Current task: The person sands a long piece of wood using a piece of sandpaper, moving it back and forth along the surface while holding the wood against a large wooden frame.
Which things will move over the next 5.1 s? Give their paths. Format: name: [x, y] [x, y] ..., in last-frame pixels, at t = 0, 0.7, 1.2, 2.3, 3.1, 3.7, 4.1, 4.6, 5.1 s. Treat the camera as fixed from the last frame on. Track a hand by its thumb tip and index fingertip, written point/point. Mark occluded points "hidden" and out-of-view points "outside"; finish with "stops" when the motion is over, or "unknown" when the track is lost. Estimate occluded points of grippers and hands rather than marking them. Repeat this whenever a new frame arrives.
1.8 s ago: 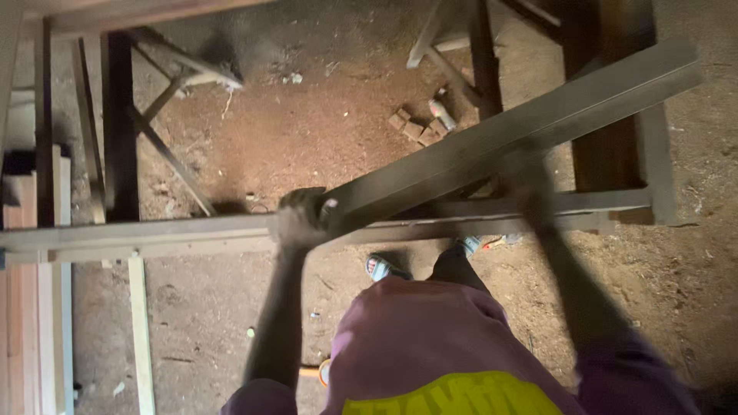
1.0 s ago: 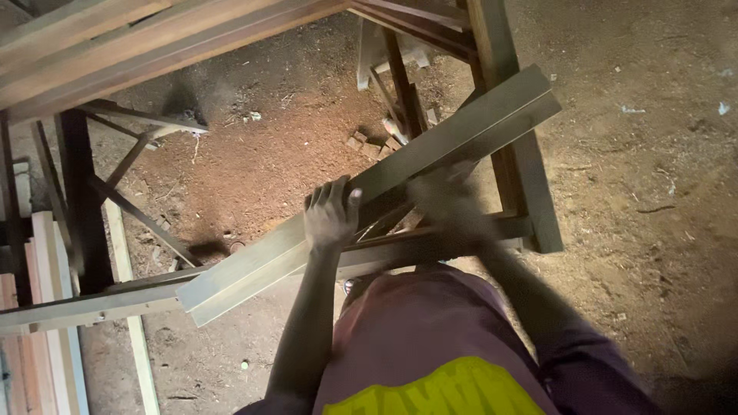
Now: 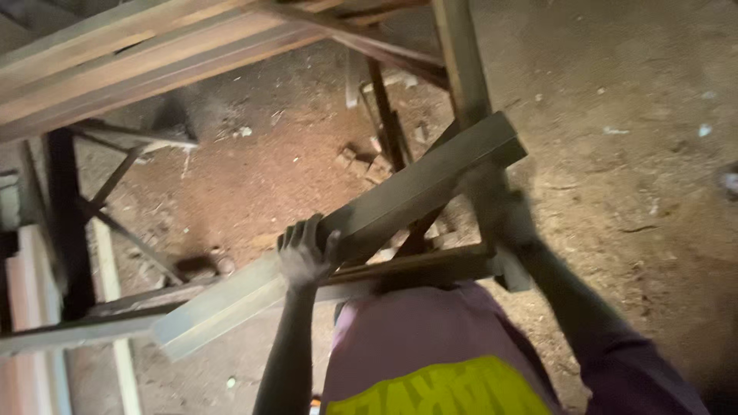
long grooved wooden plank: [346, 235] [350, 230] [363, 238] [363, 230] [344, 219] [352, 216] [336, 223] [339, 219] [313, 229]
piece of sandpaper: [484, 181] [529, 162] [473, 158] [445, 181] [375, 184] [291, 243] [287, 249] [230, 281] [191, 299]
left hand: [337, 230]/[320, 216] [355, 269]/[335, 208] [358, 235]/[348, 226] [374, 233]/[349, 229] [406, 228]/[384, 178] [318, 243]/[300, 219] [297, 259]/[286, 233] [255, 270]/[231, 260] [215, 289]/[189, 279]
right hand: [487, 176]/[484, 158] [527, 183]/[528, 162] [428, 194]/[430, 167] [419, 210]/[427, 170] [382, 173]/[375, 151] [431, 135]/[450, 140] [359, 174]/[364, 160] [366, 166]/[377, 158] [308, 209]/[337, 204]

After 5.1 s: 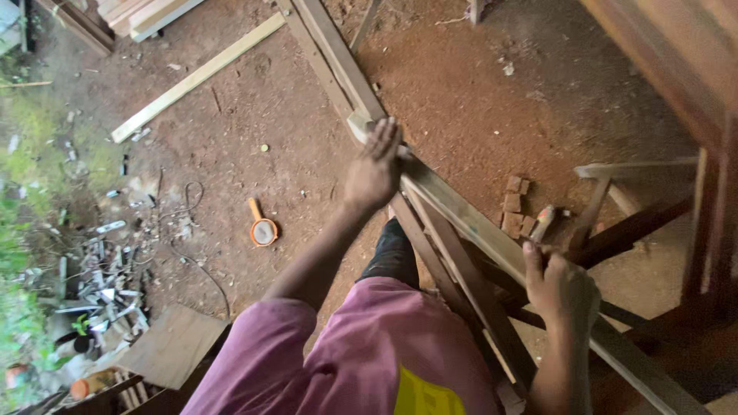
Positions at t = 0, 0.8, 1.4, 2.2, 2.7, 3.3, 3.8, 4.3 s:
long grooved wooden plank: [502, 248] [504, 248] [494, 244] [489, 249] [476, 242] stops
piece of sandpaper: [399, 156] [419, 178] [393, 146] [404, 168] [421, 170] [413, 174] [392, 151] [432, 180]
left hand: [416, 176]/[419, 145] [392, 163]/[402, 133] [382, 163]/[396, 139] [406, 189]/[416, 165] [416, 173]/[430, 148] [420, 189]/[432, 155] [402, 170]/[413, 136] [423, 186]/[439, 171]
right hand: [532, 245]/[539, 266] [497, 248]/[540, 254] [495, 249]/[541, 261] [510, 243]/[521, 284] [496, 234]/[504, 265] [503, 239]/[515, 255] [502, 238]/[516, 248] [506, 235]/[511, 255]

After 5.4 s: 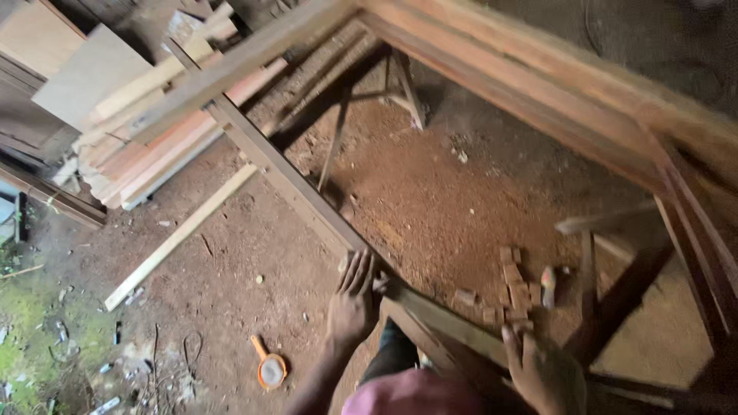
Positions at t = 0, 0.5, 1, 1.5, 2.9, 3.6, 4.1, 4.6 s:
long grooved wooden plank: [484, 342] [493, 346] [492, 344] [488, 343] outside [514, 383] [527, 383] [594, 407]
piece of sandpaper: [378, 280] [433, 303] hidden hidden [453, 333] [582, 392] [551, 367] outside
left hand: [398, 298]/[398, 266] [446, 328]/[439, 288] [385, 314]/[375, 263] [374, 299]/[380, 270] [344, 281]/[381, 279] [389, 284]/[392, 265] [376, 269]/[383, 260] [489, 364]/[485, 319]
right hand: [514, 329]/[522, 334] [428, 315]/[445, 271] [422, 323]/[441, 282] [395, 280]/[406, 252] [431, 319]/[454, 308] [549, 360]/[582, 347] [525, 352]/[552, 335] [617, 410]/[651, 400]

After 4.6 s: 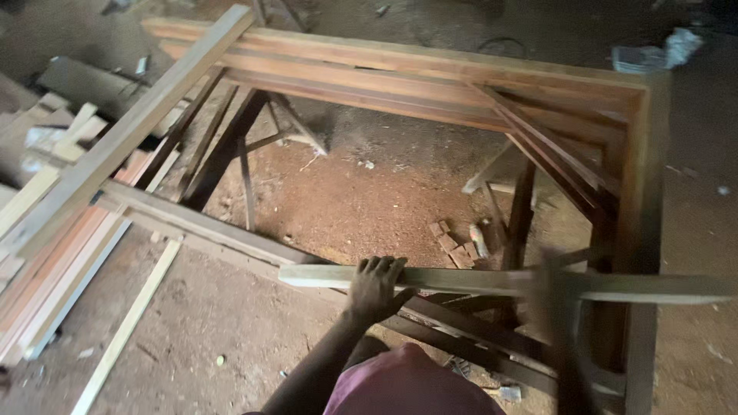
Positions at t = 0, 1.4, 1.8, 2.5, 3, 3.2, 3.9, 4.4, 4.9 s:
piece of sandpaper: [553, 277] [649, 268] [654, 272] [664, 277] [631, 272] [664, 276] hidden hidden hidden
left hand: [418, 292]/[403, 261] [479, 268]/[481, 257] [479, 282]/[478, 264] [472, 287]/[471, 273] [478, 292]/[470, 272] [476, 286]/[469, 271] [485, 293]/[468, 272] [477, 288]/[468, 271] [478, 288]/[467, 270]
right hand: [508, 275]/[523, 256] [600, 256]/[616, 246] [631, 263]/[645, 255] [620, 286]/[639, 268] [598, 296]/[619, 276] [619, 285]/[634, 270] unknown

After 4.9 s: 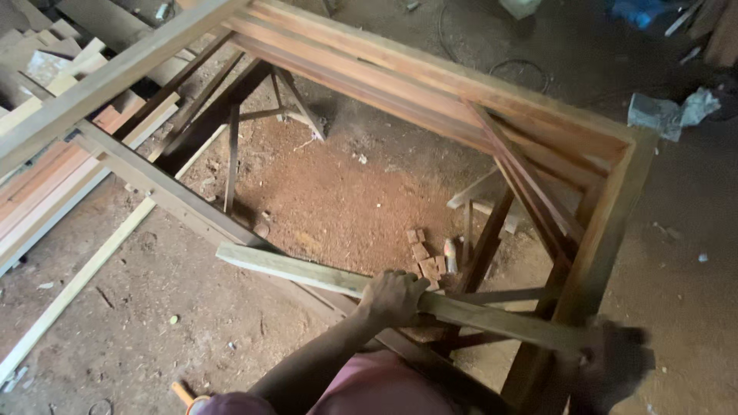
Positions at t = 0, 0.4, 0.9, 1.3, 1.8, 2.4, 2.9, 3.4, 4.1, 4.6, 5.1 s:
long grooved wooden plank: [431, 303] [431, 302] [430, 304] [429, 304] [429, 300] [419, 292] [419, 289] [395, 291] [386, 290] [391, 290] [370, 287]
piece of sandpaper: hidden hidden hidden hidden hidden hidden hidden [378, 278] [425, 295] [370, 273] [331, 254]
left hand: [424, 310]/[419, 290] [422, 307]/[419, 288] [416, 306]/[419, 290] [422, 309]/[426, 285] [426, 295]/[421, 283] [435, 316]/[419, 292] [366, 283]/[358, 233] [326, 278]/[320, 255] [319, 281]/[312, 257] [327, 292]/[336, 236] [313, 294]/[322, 233]

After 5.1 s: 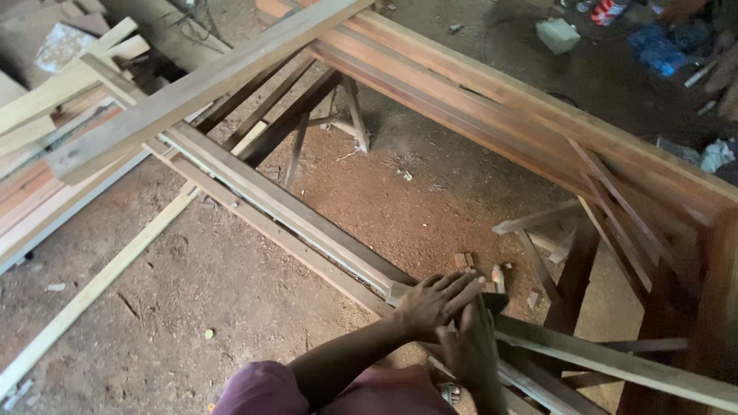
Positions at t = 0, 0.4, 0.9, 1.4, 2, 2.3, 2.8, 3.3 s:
long grooved wooden plank: [553, 345] [552, 348] [527, 333] [501, 325] [499, 326] [505, 331] [509, 330] [516, 338]
piece of sandpaper: [494, 303] [488, 316] [426, 294] [409, 298] [427, 290] [413, 294] [445, 297] [457, 306]
left hand: [466, 341]/[486, 281] [476, 338]/[501, 308] [433, 314]/[445, 294] [404, 310]/[408, 280] [436, 309]/[438, 285] [421, 309]/[425, 296] [449, 299]/[451, 292] [458, 305]/[469, 302]
right hand: [448, 324]/[474, 296] [517, 307]/[522, 299] [516, 305]/[523, 322] [495, 309]/[512, 332] [478, 332]/[498, 302] [476, 336]/[493, 305] [480, 331]/[503, 310] [483, 330]/[522, 281]

